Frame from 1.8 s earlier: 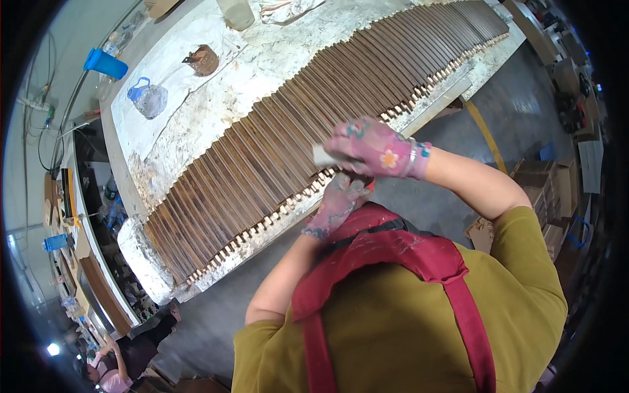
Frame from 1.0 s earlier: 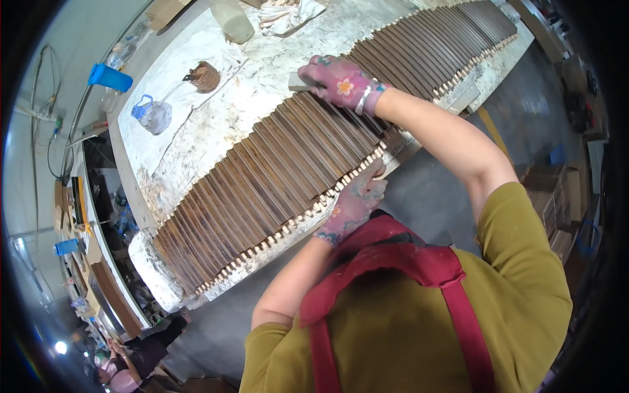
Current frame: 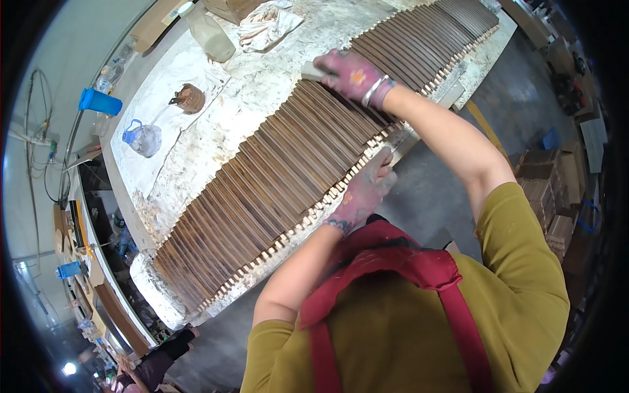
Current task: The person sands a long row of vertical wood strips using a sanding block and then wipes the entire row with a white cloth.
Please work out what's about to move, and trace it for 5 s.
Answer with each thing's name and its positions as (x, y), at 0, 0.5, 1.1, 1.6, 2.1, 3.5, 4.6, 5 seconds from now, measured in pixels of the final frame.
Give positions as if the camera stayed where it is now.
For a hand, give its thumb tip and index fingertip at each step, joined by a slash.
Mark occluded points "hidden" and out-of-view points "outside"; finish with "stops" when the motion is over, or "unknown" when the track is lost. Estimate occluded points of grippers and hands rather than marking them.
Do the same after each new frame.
grey sanding block: (312, 72) (316, 119) (348, 153) (330, 114) (348, 119) (374, 117) (363, 57) (405, 103)
left hand: (390, 178)/(391, 167) (389, 179)/(384, 162) (387, 179)/(380, 159) (395, 166)/(387, 147) (391, 163)/(385, 150) (407, 143)/(404, 137) (427, 136)/(418, 119) (424, 133)/(421, 125)
right hand: (323, 82)/(320, 69) (332, 127)/(323, 114) (365, 156)/(353, 140) (346, 119)/(332, 103) (365, 127)/(352, 113) (393, 122)/(380, 111) (372, 57)/(360, 47) (421, 106)/(408, 93)

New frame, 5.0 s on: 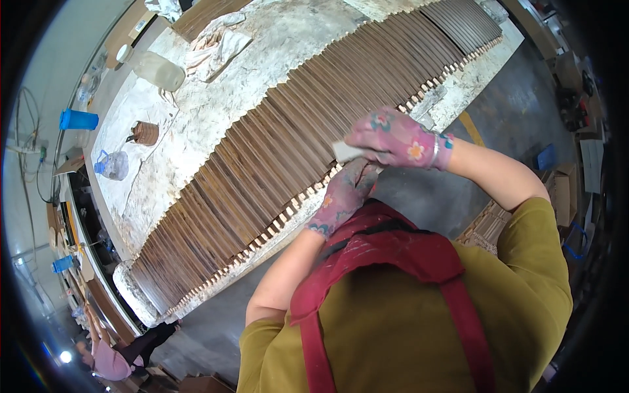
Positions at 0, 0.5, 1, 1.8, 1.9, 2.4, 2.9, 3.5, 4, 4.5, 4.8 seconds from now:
grey sanding block: (345, 151) (353, 78) (328, 59) (346, 49) (336, 84) (353, 96) (362, 28) (349, 41) (383, 82) (375, 12) (399, 67)
left hand: (374, 177)/(376, 163) (383, 176)/(386, 162) (403, 153)/(396, 128) (410, 143)/(408, 123) (399, 140)/(396, 116) (388, 140)/(386, 118) (413, 145)/(411, 128) (428, 141)/(422, 123) (423, 129)/(417, 117) (441, 119)/(433, 100) (443, 116)/(433, 93)
right hand: (365, 155)/(350, 140) (369, 80)/(357, 64) (343, 64)/(331, 50) (364, 57)/(357, 47) (345, 84)/(337, 76) (364, 108)/(358, 95) (370, 46)/(362, 28) (356, 49)/(346, 32) (401, 92)/(386, 78) (382, 21)/(374, 9) (416, 72)/(403, 57)

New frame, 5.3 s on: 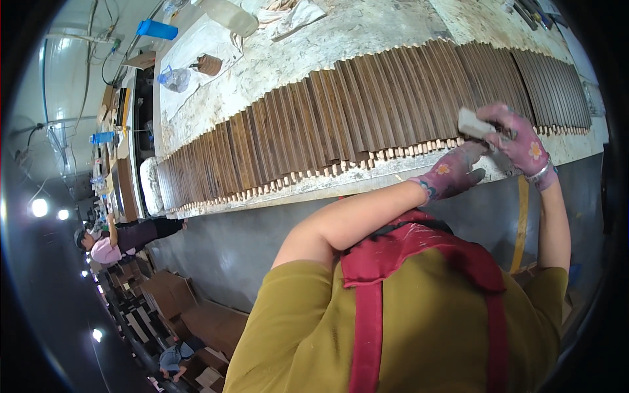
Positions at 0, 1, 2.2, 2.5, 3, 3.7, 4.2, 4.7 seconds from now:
grey sanding block: (473, 124) (352, 134) (493, 101) (532, 141) (507, 96) (504, 144) (513, 155) (541, 168)
left hand: (480, 172)/(482, 155) (390, 177)/(392, 171) (346, 161)/(351, 154) (351, 104)/(360, 88) (504, 62)/(513, 47) (500, 72)/(507, 57) (498, 72)/(505, 58) (499, 71)/(506, 51)
right hand: (486, 136)/(481, 114) (368, 153)/(361, 128) (499, 125)/(499, 102) (532, 151)/(538, 138) (517, 111)/(514, 92) (514, 142)/(507, 126) (521, 167)/(518, 150) (542, 183)/(545, 166)

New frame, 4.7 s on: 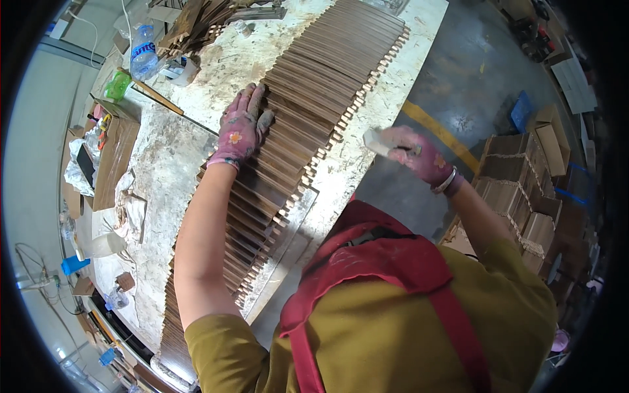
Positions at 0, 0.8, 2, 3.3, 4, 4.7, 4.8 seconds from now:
grey sanding block: (377, 143) (326, 97) (374, 90) (397, 15) (411, 25) (301, 76) (282, 41)
left hand: (270, 113)/(261, 86) (297, 78)/(292, 56) (298, 58)/(287, 42) (329, 22)/(324, 4) (397, 50)/(382, 26) (376, 111)/(365, 84) (379, 108)/(369, 81)
right hand: (390, 154)/(381, 135) (349, 105)/(334, 95) (393, 96)/(377, 84) (409, 24)/(400, 14) (421, 35)/(412, 22) (316, 75)/(297, 65) (298, 53)/(284, 44)

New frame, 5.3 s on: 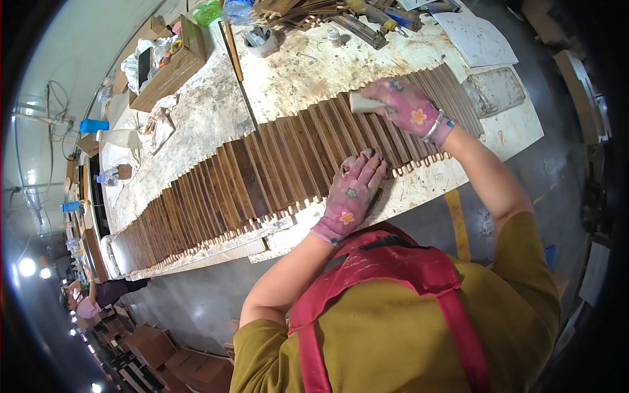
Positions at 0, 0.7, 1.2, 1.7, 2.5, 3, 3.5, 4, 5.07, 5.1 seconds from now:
grey sanding block: (363, 102) (358, 101) (335, 84) (335, 98) (327, 112) (306, 100) (279, 136) (252, 136) (199, 218) (194, 211)
left hand: (370, 187)/(382, 165) (377, 189)/(382, 164) (378, 191)/(381, 166) (378, 193)/(381, 167) (371, 206)/(373, 174) (345, 218)/(341, 191) (335, 216)/(337, 205) (337, 215)/(339, 201) (270, 242)/(275, 231) (266, 243)/(271, 230)
right hand: (375, 110)/(364, 95) (376, 101)/(352, 90) (342, 81)/(328, 82) (342, 88)/(328, 86) (339, 104)/(323, 107) (316, 105)/(306, 84) (284, 142)/(284, 124) (261, 150)/(256, 132) (211, 213)/(202, 196) (208, 207)/(200, 189)

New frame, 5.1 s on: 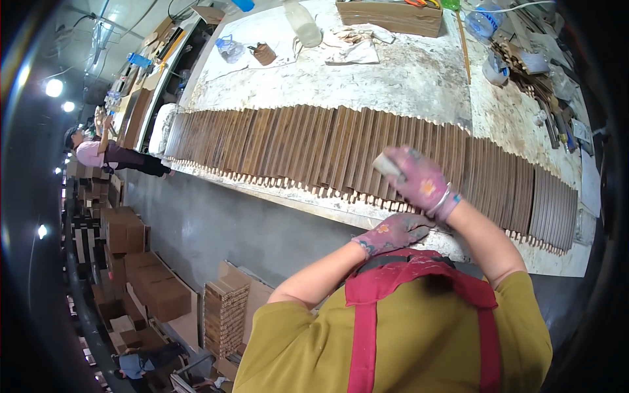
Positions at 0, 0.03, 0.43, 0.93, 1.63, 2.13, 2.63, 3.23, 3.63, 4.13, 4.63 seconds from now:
grey sanding block: (386, 166) (389, 156) (363, 158) (273, 127) (282, 56) stops
stained white cloth: (354, 45) (354, 45) (354, 45) (354, 45) (354, 45) (360, 42) (311, 13) (508, 248) (525, 303) (530, 222) (559, 198)
left hand: (423, 235)/(426, 226) (424, 234)/(427, 224) (376, 225)/(383, 213) (288, 199)/(297, 190) (245, 193)/(247, 187) (240, 191)/(241, 193) (219, 131)/(223, 104) (491, 237)/(509, 222) (525, 277)/(555, 254) (535, 195)/(539, 178) (560, 232)/(571, 222)
right hand: (393, 170)/(392, 146) (396, 161)/(396, 138) (373, 160)/(376, 137) (289, 133)/(298, 117) (294, 55)/(301, 46) (361, 47)/(371, 43) (327, 32)/(333, 30) (494, 283)/(517, 243) (527, 304)/(536, 285) (549, 286)/(554, 268) (545, 229)/(558, 230)

